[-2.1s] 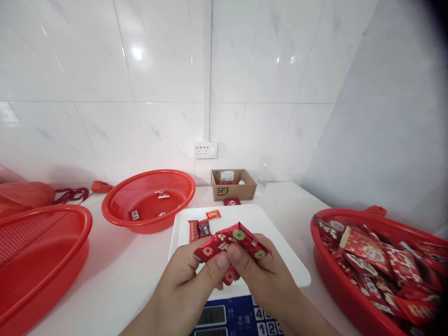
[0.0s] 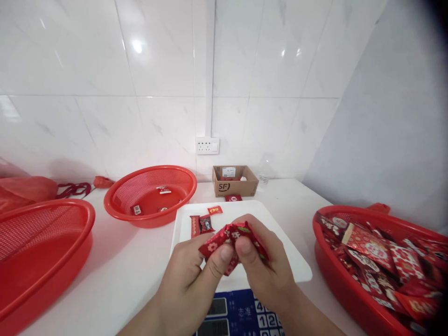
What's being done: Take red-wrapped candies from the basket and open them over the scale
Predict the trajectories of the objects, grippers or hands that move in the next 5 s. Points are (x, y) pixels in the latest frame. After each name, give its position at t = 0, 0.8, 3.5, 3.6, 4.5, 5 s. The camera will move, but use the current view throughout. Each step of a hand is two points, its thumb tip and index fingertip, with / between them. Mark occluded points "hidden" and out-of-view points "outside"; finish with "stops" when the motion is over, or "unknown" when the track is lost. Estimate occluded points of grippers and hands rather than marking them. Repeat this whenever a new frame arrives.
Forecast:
red candy packet with green logo: (251, 239) (230, 212) (240, 223) stops
red candy packet with white flowers: (216, 247) (230, 244) stops
large red plastic basket: (36, 259) (36, 259) hidden (63, 330) outside (98, 328)
left hand: (233, 239)/(228, 275) (195, 206)/(186, 196) unknown
right hand: (235, 231)/(230, 250) (236, 208)/(230, 196) (253, 216)/(238, 204) (249, 219)/(235, 206) (251, 221)/(235, 208) (260, 217)/(243, 203)

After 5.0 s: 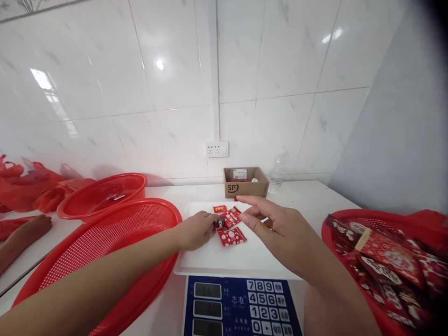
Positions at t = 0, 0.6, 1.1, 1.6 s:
red candy packet with white flowers: (232, 236) (232, 236) (232, 225) (232, 216)
left hand: (220, 236)/(225, 221) (207, 246)/(210, 217) unknown
right hand: (243, 210)/(233, 200) (245, 209)/(235, 198) (251, 207)/(241, 194) (255, 208)/(244, 195)

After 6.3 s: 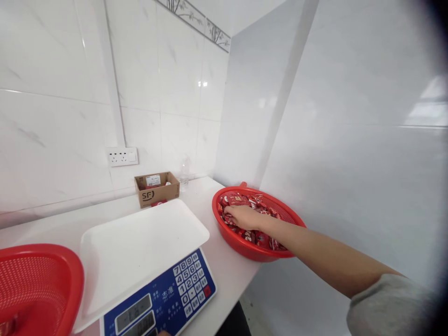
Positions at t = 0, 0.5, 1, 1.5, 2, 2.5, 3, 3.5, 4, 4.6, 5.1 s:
red candy with white dots: hidden (236, 205) (204, 205) (127, 245) stops
red candy with gold emblem: hidden hidden hidden hidden (162, 237) (150, 237) stops
small red and yellow candy: hidden hidden hidden (129, 262) (137, 261) (145, 259) (154, 258) (154, 258) (148, 250) (155, 252) (155, 252)
dark maroon candy: hidden hidden hidden hidden hidden (173, 233) (172, 237) (177, 235) (163, 243) (168, 238) (168, 238)
right hand: (226, 223)/(224, 217) (234, 200)/(234, 195) (198, 200)/(198, 198) (136, 223)/(138, 219) (149, 229)/(148, 223) (145, 275)/(137, 276) (169, 240)/(162, 236) (183, 240)/(169, 238) (157, 242)/(148, 240) (231, 227)/(228, 220) (232, 233)/(229, 227)

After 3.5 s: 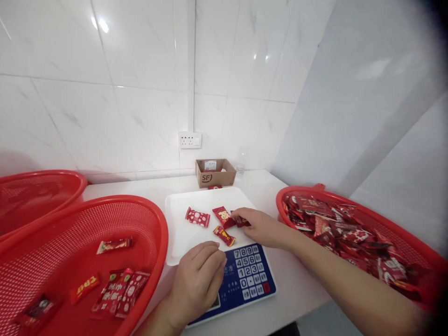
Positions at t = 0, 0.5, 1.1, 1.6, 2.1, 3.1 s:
small red and yellow candy: (224, 236) (214, 224) (219, 229) stops
dark maroon candy: (240, 220) (226, 223) (230, 220) stops
small red candy: hidden hidden hidden hidden (311, 228) (237, 214)
left hand: (222, 260)/(229, 263) (224, 268)/(232, 271) stops
right hand: (244, 227)/(229, 220) (219, 220)/(211, 216) (302, 231)/(297, 222) (302, 239)/(297, 230) (305, 238)/(308, 240) (242, 210)/(240, 212)

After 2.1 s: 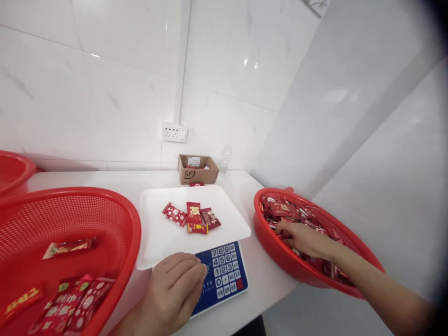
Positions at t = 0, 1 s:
small red candy: (281, 227) (218, 213)
right hand: (276, 236)/(279, 238) (224, 209)/(221, 210)

